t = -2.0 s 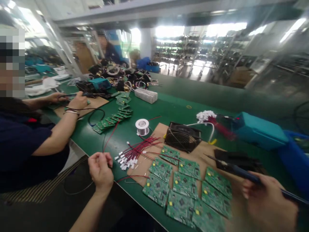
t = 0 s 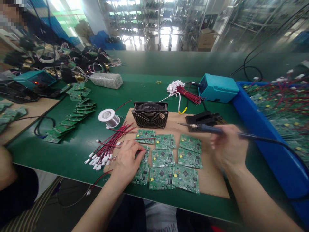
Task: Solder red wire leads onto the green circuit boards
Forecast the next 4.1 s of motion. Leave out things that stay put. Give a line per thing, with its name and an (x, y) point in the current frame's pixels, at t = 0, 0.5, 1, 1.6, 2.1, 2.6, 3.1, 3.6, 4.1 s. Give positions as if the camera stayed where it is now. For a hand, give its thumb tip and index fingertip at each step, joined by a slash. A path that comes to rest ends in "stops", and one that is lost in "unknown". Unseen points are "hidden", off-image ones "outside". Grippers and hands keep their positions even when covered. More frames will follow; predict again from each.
blue soldering iron: (215, 130) (204, 141) (192, 146) (193, 147) (193, 147) (192, 148) (190, 150) (188, 152) (188, 152)
red and black wire lead with white connector: (108, 172) (116, 163) (124, 155) (104, 177) (98, 184) (105, 177) (111, 173) (116, 170) (117, 169)
left hand: (144, 149)/(143, 152) (131, 147)/(130, 148) (129, 154)/(129, 156) (135, 152)/(137, 153) (135, 154)/(136, 155) (143, 153)/(144, 157) (148, 153)/(148, 156) stops
right hand: (221, 127)/(218, 128) (209, 135)/(206, 140) (196, 140)/(193, 144) (198, 140)/(194, 144) (198, 140)/(194, 145) (197, 141)/(194, 145) (193, 143)/(191, 148) (192, 144)/(189, 149) (192, 144)/(189, 150)

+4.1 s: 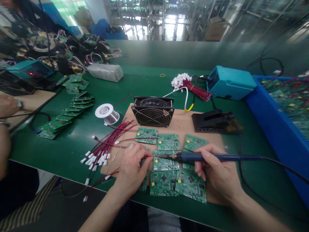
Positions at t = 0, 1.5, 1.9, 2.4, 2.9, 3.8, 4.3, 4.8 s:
blue soldering iron: (196, 157) (196, 157) (196, 158) (197, 157) (197, 158) (209, 153) (215, 150) (221, 146)
right hand: (201, 149)/(196, 155) (202, 149)/(196, 155) (201, 150)/(196, 155) (202, 149)/(198, 155) (201, 149)/(197, 156) (218, 145)/(212, 150) unknown

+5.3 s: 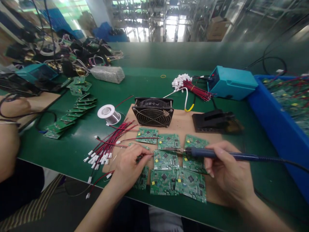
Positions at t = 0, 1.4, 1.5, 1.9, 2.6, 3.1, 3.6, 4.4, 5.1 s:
blue soldering iron: (207, 153) (197, 155) (197, 156) (196, 156) (196, 156) (198, 156) (199, 156) (197, 156) (196, 157)
red and black wire lead with white connector: (112, 173) (115, 170) (115, 170) (115, 170) (115, 170) (115, 170) (111, 172) (114, 169) (116, 169)
right hand: (215, 146)/(209, 152) (202, 148)/(198, 154) (202, 148)/(197, 154) (200, 148)/(197, 155) (201, 148)/(197, 154) (203, 147)/(199, 153) (205, 148)/(201, 153) (203, 149)/(200, 155) (201, 149)/(197, 155)

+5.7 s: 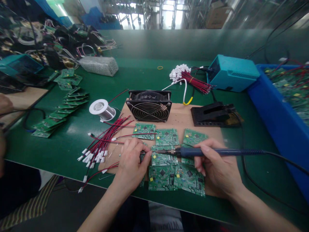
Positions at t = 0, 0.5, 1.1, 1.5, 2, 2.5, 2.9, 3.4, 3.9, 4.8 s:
blue soldering iron: (196, 152) (198, 151) (204, 149) (202, 148) (203, 148) (204, 147) (207, 148) (208, 148) (210, 148) (211, 180)
red and black wire lead with white connector: (113, 166) (113, 166) (109, 166) (105, 172) stops
red and black wire lead with white connector: hidden hidden hidden hidden (98, 134) (58, 134) (119, 152) (142, 150) (132, 164) (137, 175)
left hand: (147, 149)/(147, 154) (147, 149)/(148, 154) (148, 149)/(149, 154) (95, 143)/(100, 144) (86, 141)/(88, 145) (41, 160)/(43, 153) (107, 152)/(110, 149) (145, 147)/(143, 151) (138, 161)/(140, 162) (140, 173)/(144, 177)
right hand: (200, 143)/(196, 150) (205, 142)/(200, 147) (213, 140)/(206, 145) (211, 136)/(205, 144) (210, 139)/(204, 144) (210, 139)/(205, 144) (215, 139)/(209, 144) (215, 140)/(210, 145) (217, 140)/(212, 145) (221, 175)/(213, 176)

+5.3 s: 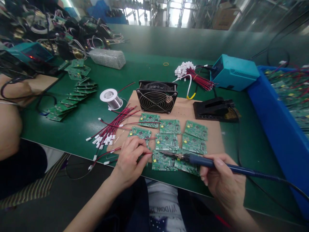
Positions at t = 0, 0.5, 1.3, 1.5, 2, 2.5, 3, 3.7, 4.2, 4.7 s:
blue soldering iron: (204, 162) (199, 163) (196, 164) (196, 164) (201, 162) (202, 160) (202, 161) (198, 163) stops
right hand: (213, 156)/(205, 158) (208, 157)/(200, 159) (205, 158)/(198, 160) (205, 158)/(198, 160) (209, 155)/(202, 158) (210, 154)/(203, 157) (210, 156)/(203, 159) (206, 157)/(200, 160) (204, 158)/(197, 161) (202, 159)/(197, 161)

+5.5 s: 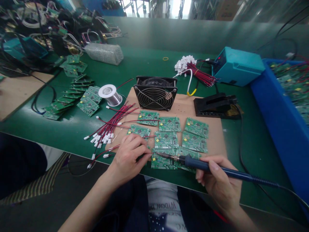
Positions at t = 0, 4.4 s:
blue soldering iron: (200, 166) (232, 141)
red and black wire lead with white connector: (144, 153) (150, 156)
right hand: (209, 159)/(202, 161) (211, 149)/(213, 141)

